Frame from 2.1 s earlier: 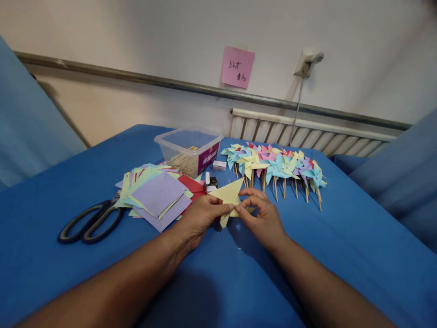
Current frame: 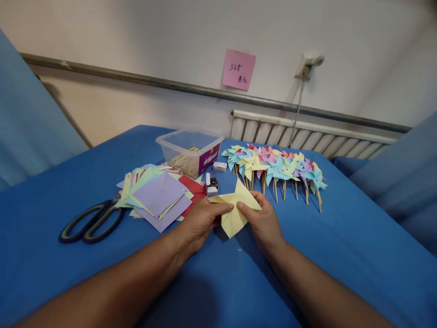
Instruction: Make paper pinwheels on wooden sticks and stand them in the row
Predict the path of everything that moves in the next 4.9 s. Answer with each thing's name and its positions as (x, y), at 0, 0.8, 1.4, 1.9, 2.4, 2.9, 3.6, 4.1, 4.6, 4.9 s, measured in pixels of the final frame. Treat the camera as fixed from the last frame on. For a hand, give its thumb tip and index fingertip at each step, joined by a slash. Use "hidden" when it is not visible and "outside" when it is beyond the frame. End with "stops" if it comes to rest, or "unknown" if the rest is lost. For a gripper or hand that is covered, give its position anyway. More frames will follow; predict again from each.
yellow paper pinwheel: (235, 207) (229, 202) (230, 205) (231, 207) (231, 207) (231, 208) (234, 222) (237, 213) (238, 205) (235, 204)
left hand: (236, 206)/(237, 200) (231, 202)/(232, 195) (235, 205)/(234, 204) (237, 207)/(234, 205) (238, 207)/(234, 207) (238, 207)/(233, 209) (234, 221)/(236, 218) (236, 213)/(232, 216) (238, 203)/(238, 201) (235, 201)/(237, 197)
right hand: (239, 203)/(244, 194) (236, 212)/(237, 214) (239, 208)/(241, 213) (239, 209)/(241, 214) (239, 209)/(241, 215) (239, 209)/(241, 215) (238, 210)/(237, 199) (237, 207)/(241, 198) (241, 199)/(248, 193) (242, 201)/(247, 190)

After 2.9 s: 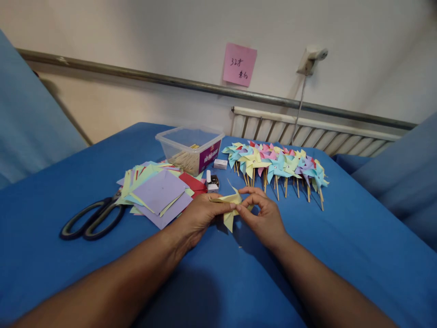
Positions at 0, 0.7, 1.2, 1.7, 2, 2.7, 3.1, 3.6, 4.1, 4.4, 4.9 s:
yellow paper pinwheel: (231, 205) (235, 219) (238, 210) (239, 202) (236, 201) (230, 197) (232, 200) (233, 202) (233, 202) (234, 202) (235, 207)
left hand: (239, 204)/(234, 206) (235, 218)/(237, 215) (237, 211)/(232, 213) (239, 200)/(239, 198) (235, 198)/(237, 194) (229, 195)/(231, 190) (235, 201)/(236, 197) (236, 202)/(237, 199) (237, 203)/(237, 201) (236, 203)/(237, 198) (237, 209)/(232, 207)
right hand: (239, 206)/(242, 212) (238, 207)/(237, 196) (237, 204)/(241, 195) (242, 196)/(249, 190) (242, 198)/(248, 187) (236, 211)/(237, 211) (239, 206)/(242, 210) (240, 205)/(244, 210) (239, 206)/(242, 211) (241, 201)/(246, 195) (237, 206)/(242, 199)

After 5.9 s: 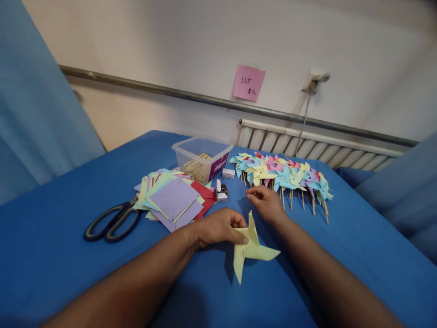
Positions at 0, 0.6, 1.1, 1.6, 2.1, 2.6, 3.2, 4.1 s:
yellow paper pinwheel: (249, 246) (249, 254) (251, 253) (245, 210) (238, 196) (241, 199) stops
left hand: (250, 242)/(247, 238) (252, 254)/(253, 246) (253, 254)/(252, 247) (244, 210)/(244, 208) (238, 196)/(236, 193) (241, 198)/(236, 198) (241, 201)/(235, 202) (241, 201)/(235, 202)
right hand: (247, 195)/(245, 194) (222, 193)/(223, 192) (224, 189)/(222, 189) (249, 212)/(249, 213) (254, 206)/(252, 208) (253, 213)/(249, 213) (251, 212)/(249, 215) (253, 211)/(252, 210)

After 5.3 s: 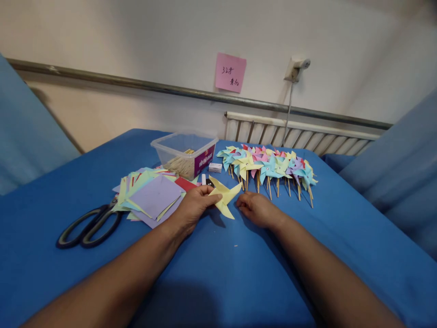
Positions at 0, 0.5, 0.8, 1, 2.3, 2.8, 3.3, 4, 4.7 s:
left hand: (224, 197)/(218, 198) (225, 196)/(219, 198) (224, 196)/(219, 198) (225, 197)/(219, 198) (227, 196)/(221, 199) (229, 200)/(225, 201) stops
right hand: (244, 208)/(238, 209) (244, 206)/(240, 205) (245, 204)/(243, 204) (246, 207)/(244, 206) (232, 205)/(231, 206) stops

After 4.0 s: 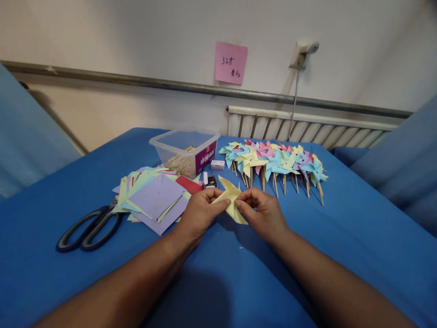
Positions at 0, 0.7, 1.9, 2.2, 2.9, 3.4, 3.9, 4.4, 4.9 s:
yellow paper pinwheel: (232, 200) (232, 200) (232, 204) (233, 202) (233, 203) (235, 203) (235, 200) (230, 194) (219, 198)
left hand: (233, 200)/(229, 201) (233, 200)/(229, 202) (230, 205)/(234, 202) (229, 205)/(234, 200) (228, 206)/(234, 204) (234, 207)/(235, 203) (234, 202)/(230, 198) (222, 191)/(233, 197) (224, 197)/(226, 197)
right hand: (237, 203)/(238, 203) (238, 204)/(237, 205) (238, 205)/(235, 200) (237, 205)/(236, 204) (236, 205)/(237, 207) (238, 204)/(238, 206) (238, 203)/(238, 206) (243, 198)/(237, 198) (234, 212)/(223, 204)

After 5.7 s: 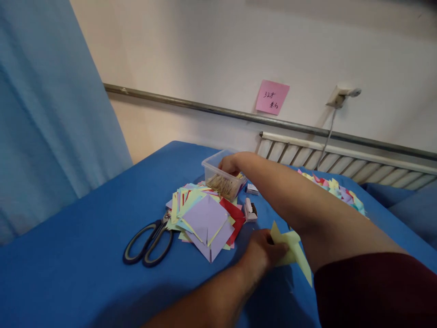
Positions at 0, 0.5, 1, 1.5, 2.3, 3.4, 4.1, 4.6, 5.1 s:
yellow paper pinwheel: (292, 248) (290, 243) (287, 237) (278, 225) (283, 227) stops
thin wooden stick: hidden hidden (298, 184) (298, 242) (300, 258) (302, 260) (301, 259) (299, 255) (299, 255)

